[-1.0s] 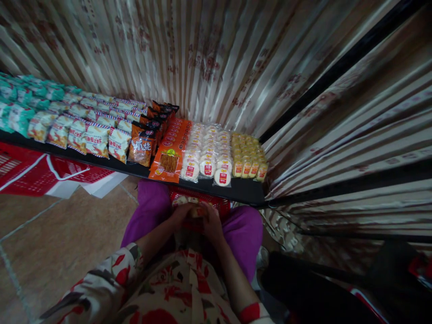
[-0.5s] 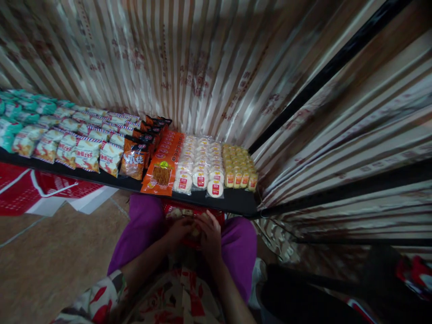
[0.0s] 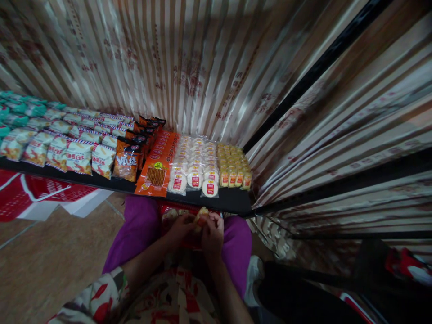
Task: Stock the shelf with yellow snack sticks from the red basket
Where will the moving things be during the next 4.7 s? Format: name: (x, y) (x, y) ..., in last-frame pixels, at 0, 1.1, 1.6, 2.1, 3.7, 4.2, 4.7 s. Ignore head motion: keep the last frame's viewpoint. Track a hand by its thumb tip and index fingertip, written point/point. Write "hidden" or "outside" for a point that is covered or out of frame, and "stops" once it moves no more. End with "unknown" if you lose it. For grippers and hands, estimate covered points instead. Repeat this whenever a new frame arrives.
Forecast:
small yellow snack packet: (201, 216) (224, 204) (230, 201) (234, 197) (242, 189) stops
left hand: (200, 226)/(197, 221) (222, 215)/(221, 209) (226, 210)/(227, 205) (231, 205)/(234, 201) (239, 191)/(241, 188) unknown
right hand: (207, 223)/(200, 217) (225, 210)/(227, 207) (230, 205)/(233, 203) (234, 199)/(238, 198) (241, 189)/(243, 186) stops

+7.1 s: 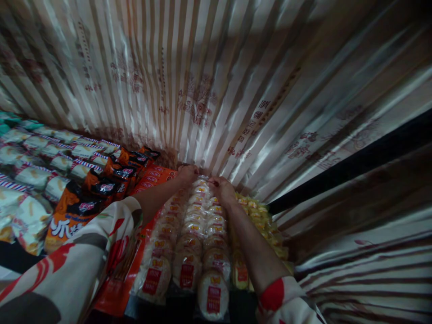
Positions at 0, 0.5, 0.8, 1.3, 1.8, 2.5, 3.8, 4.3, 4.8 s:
left hand: (197, 176)/(198, 176) (196, 181)/(196, 181) (195, 180)/(197, 180) (195, 180)/(196, 180) (194, 180)/(197, 182) (194, 187)/(195, 190) (194, 193)/(193, 190) (191, 195)/(193, 197) (190, 194)/(192, 197)
right hand: (210, 183)/(209, 184) (211, 184)/(208, 185) (211, 185)/(209, 184) (207, 194)/(204, 195) (207, 192)/(205, 193) (207, 195)/(204, 194) (205, 198)/(203, 198) (203, 206)/(198, 205) (201, 209)/(198, 210)

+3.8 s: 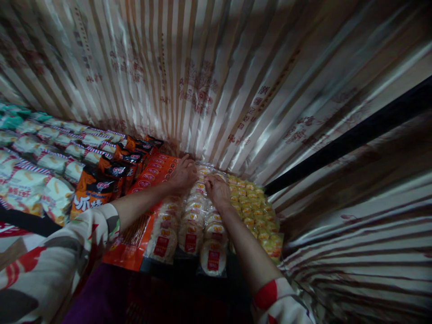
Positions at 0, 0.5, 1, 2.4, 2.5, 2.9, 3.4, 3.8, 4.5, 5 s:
left hand: (196, 177)/(195, 174) (193, 179)/(195, 181) (193, 178)/(195, 180) (193, 185)/(196, 186) (193, 185)/(196, 187) (193, 184)/(195, 185) (192, 191)/(194, 192) stops
right hand: (207, 182)/(205, 181) (205, 188)/(200, 187) (203, 191)/(200, 192) (200, 198)/(199, 201) (201, 197)/(199, 201) (203, 194)/(200, 197) (203, 196)/(200, 195) (200, 206)/(197, 204) (199, 211)/(196, 212) (201, 205)/(197, 207)

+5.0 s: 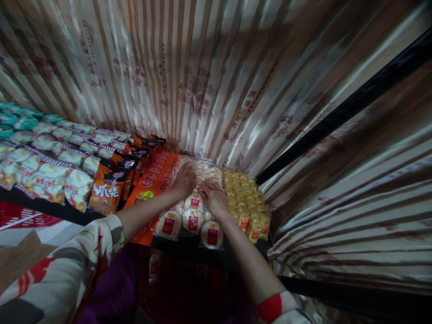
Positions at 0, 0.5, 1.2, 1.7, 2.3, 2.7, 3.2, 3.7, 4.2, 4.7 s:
left hand: (194, 182)/(195, 181) (192, 194)/(194, 190) (192, 194)/(193, 191) (192, 194)/(193, 191) (192, 193)/(194, 190) (192, 193)/(194, 190) (193, 193)/(194, 190) (192, 212)/(196, 201) (189, 211)/(194, 205) (189, 210)/(196, 204)
right hand: (201, 192)/(198, 194) (202, 192)/(199, 191) (199, 209)/(197, 211) (199, 209)/(196, 208) (199, 205)/(197, 206) (199, 205)/(196, 206) (198, 203)/(194, 204) (199, 202)/(195, 202) (204, 201)/(198, 199) (223, 177)/(219, 175)

